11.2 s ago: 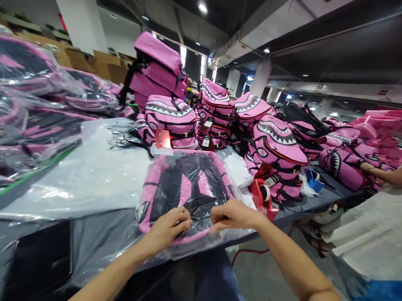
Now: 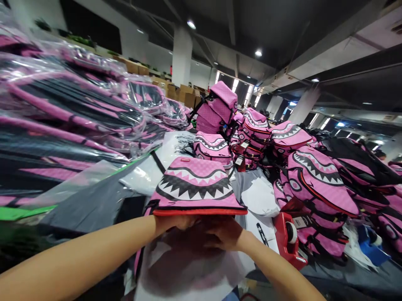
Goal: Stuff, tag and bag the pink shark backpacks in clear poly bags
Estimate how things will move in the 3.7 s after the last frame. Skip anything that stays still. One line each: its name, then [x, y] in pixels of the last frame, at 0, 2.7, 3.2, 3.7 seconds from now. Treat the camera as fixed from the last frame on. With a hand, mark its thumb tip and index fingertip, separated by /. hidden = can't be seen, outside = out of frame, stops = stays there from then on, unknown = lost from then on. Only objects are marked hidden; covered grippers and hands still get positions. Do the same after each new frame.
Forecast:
pink checkered shark backpack: [196, 191] hidden hidden [194, 217]

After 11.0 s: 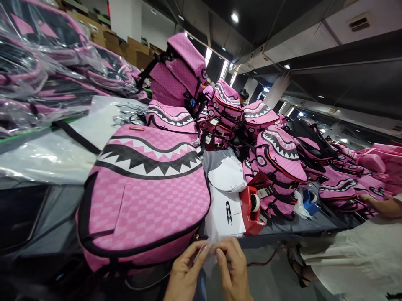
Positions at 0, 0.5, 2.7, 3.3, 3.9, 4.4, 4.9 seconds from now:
pink checkered shark backpack: [146, 194] [146, 194] [146, 194] [138, 183] [141, 173] [141, 183] [148, 197]
thin white wrapping paper: [212, 238] outside [165, 277] [115, 277] [142, 240] [145, 246] [143, 278]
right hand: [219, 253]/[214, 252] [180, 285]/[183, 289] [179, 264]/[188, 258] [158, 254]/[180, 226] [180, 222]/[184, 219] [181, 227]/[178, 233] [175, 255]/[168, 252]

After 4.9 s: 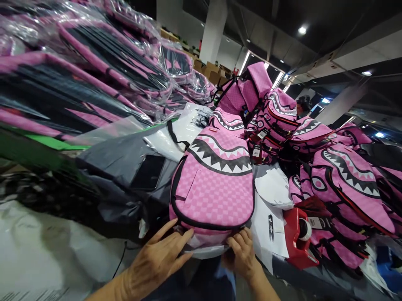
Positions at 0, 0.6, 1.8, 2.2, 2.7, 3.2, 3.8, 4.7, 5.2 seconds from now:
pink checkered shark backpack: [215, 186] [214, 184] [213, 185] [213, 185] [213, 185] [213, 185] [218, 182] [224, 188] [224, 188]
thin white wrapping paper: [209, 249] [209, 255] [209, 260] [221, 256] [219, 257] [225, 252] [202, 251] [233, 255] hidden
left hand: [188, 245]/[194, 232] [190, 253]/[185, 270] unknown
right hand: [228, 244]/[225, 238] [226, 244]/[225, 248] [227, 257]/[225, 258] [230, 249]/[233, 250] [242, 242]/[232, 248] [241, 241]/[236, 243] [208, 255]/[214, 256] [288, 275]/[290, 262] [306, 245]/[304, 252]

